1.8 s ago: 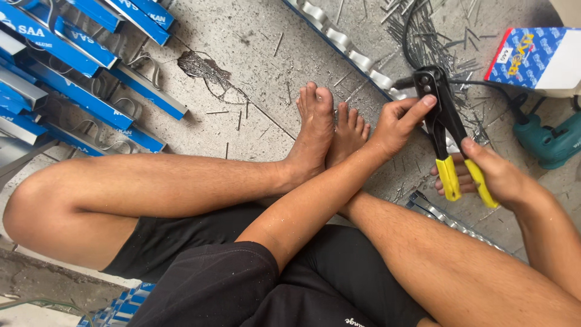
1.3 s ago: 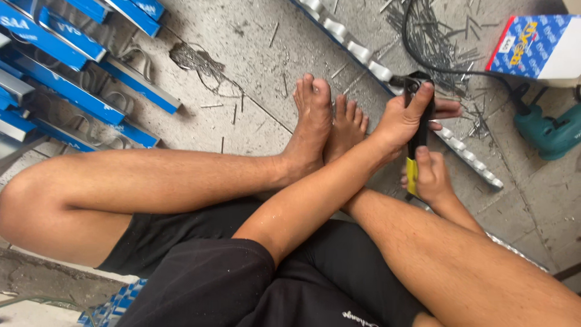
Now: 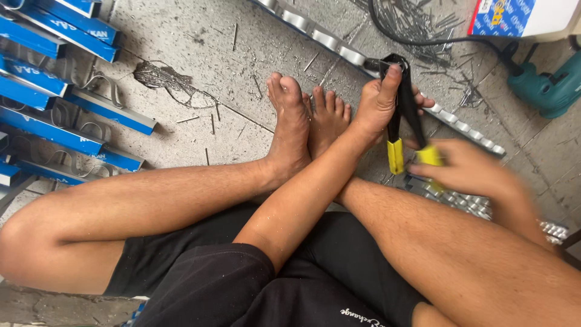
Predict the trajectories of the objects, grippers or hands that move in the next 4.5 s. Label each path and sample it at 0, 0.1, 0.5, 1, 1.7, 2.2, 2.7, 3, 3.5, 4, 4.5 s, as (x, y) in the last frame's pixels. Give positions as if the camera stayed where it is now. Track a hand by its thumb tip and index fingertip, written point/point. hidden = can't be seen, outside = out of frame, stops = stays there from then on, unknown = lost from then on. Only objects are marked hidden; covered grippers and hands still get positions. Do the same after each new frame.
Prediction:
black hand riveter with yellow grips: (406, 116) (400, 118) (411, 117) (394, 117) (392, 110) (386, 114) (404, 108) (411, 110) (414, 107) (423, 105) (425, 110)
left hand: (397, 68)/(411, 95) (395, 63)/(415, 94) (390, 75)/(402, 101) (390, 70)/(403, 104) (379, 71)/(401, 103) (363, 72)/(396, 106) (403, 64)/(409, 88) (417, 62)/(436, 78) (422, 67)/(433, 54) (417, 63)/(438, 76) (408, 64)/(440, 87)
right hand: (411, 174)/(413, 160) (378, 164)/(394, 167) (428, 183)/(447, 189) (382, 151)/(394, 156) (389, 156)/(402, 149) (383, 144)/(396, 147) (387, 148)/(407, 157) (397, 139)/(410, 154) (407, 138)/(411, 153) (429, 153)/(433, 161) (431, 158)/(427, 144)

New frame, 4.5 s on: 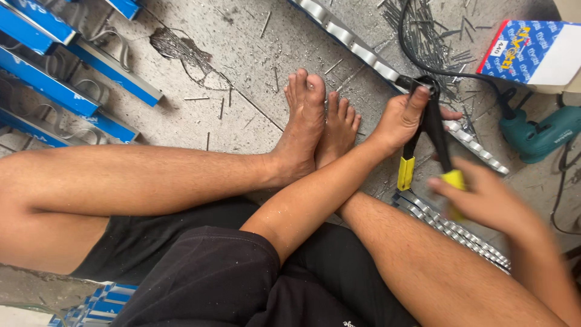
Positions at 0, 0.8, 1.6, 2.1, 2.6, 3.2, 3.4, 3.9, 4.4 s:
black hand riveter with yellow grips: (432, 134) (438, 130) (519, 113) (514, 114) (476, 147) (458, 137) (452, 139) (453, 138) (447, 135)
left hand: (427, 87)/(449, 115) (435, 88)/(436, 117) (439, 108)/(449, 105) (503, 108)/(478, 132) (461, 114)/(462, 146) (428, 115)/(426, 151) (423, 117)/(422, 150) stops
right hand: (429, 180)/(426, 166) (444, 181)/(447, 186) (511, 186)/(514, 189) (531, 203)/(531, 201) (512, 219)/(499, 199) (503, 197)/(484, 196) (498, 197)/(482, 198) (502, 201)/(485, 200) (489, 197)/(476, 195)

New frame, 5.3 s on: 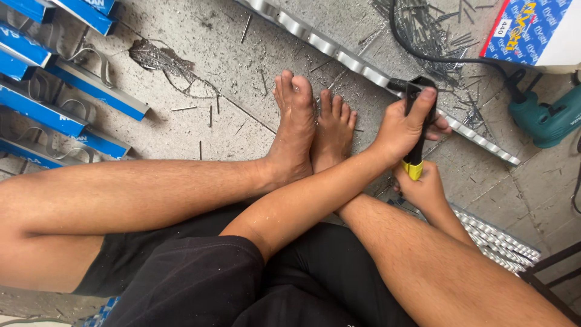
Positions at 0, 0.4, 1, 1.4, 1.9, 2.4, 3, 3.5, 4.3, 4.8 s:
black hand riveter with yellow grips: (417, 134) (411, 135) (399, 131) (418, 138) (401, 122) (402, 122) (402, 130) (407, 139) (430, 125) (419, 116)
long aluminium rail with wavy strip: (338, 52) (338, 52) (338, 52) (345, 41) (340, 43) (341, 40) (347, 41) (350, 42) (359, 32) (353, 32)
left hand: (434, 84)/(440, 115) (424, 82)/(431, 120) (378, 85)/(407, 123) (396, 77)/(421, 115) (377, 78)/(411, 119) (377, 77)/(412, 116) (378, 78)/(408, 120) (381, 76)/(411, 117) (430, 61)/(435, 99) (438, 114)/(414, 89)
right hand: (394, 166)/(398, 182) (387, 177)/(395, 186) (391, 151)/(403, 157) (425, 197)/(439, 143) (398, 156)/(411, 148) (396, 149)/(411, 150) (395, 174)/(418, 146) (391, 197)/(426, 146) (432, 184)/(438, 145) (402, 148)/(407, 158)

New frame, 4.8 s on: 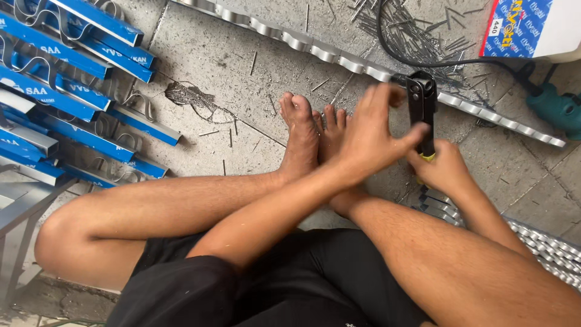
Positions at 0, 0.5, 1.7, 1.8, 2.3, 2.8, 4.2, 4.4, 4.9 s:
black hand riveter with yellow grips: (422, 120) (415, 130) (421, 130) (422, 132) (447, 131) (424, 128) (417, 131) (436, 132) (414, 127)
left hand: (423, 115)/(401, 95) (389, 62)/(393, 55) (450, 124)/(414, 119) (461, 101)/(438, 111) (439, 91)/(436, 109) (437, 87)/(440, 104) (424, 80)/(434, 110) (429, 86)/(432, 111) (426, 83)/(425, 114)
right hand: (410, 152)/(416, 161) (394, 113)/(406, 132) (405, 114)/(416, 123) (406, 125)/(412, 126) (484, 165)/(479, 158) (404, 169)/(414, 174) (399, 167)/(411, 171) (407, 182)/(418, 182) (392, 160)/(401, 165)

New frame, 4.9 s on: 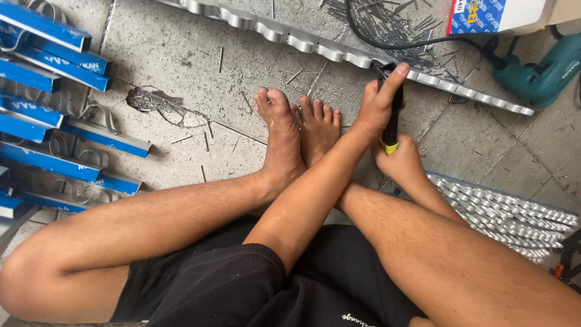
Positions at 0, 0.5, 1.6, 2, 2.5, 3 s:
black hand riveter with yellow grips: (393, 111) (392, 111) (412, 116) (403, 106) (418, 118) (447, 108)
long aluminium rail with wavy strip: (313, 44) (321, 35) stops
left hand: (402, 66)/(403, 97) (384, 62)/(398, 98) (418, 52)/(407, 85) (419, 53)/(414, 91) (432, 64)/(412, 96) (417, 105)/(420, 114)
right hand: (375, 146)/(384, 150) (390, 157)/(398, 144) (406, 157)/(413, 162) (378, 152)/(395, 147) (391, 162)/(391, 157) (410, 134)/(414, 147)

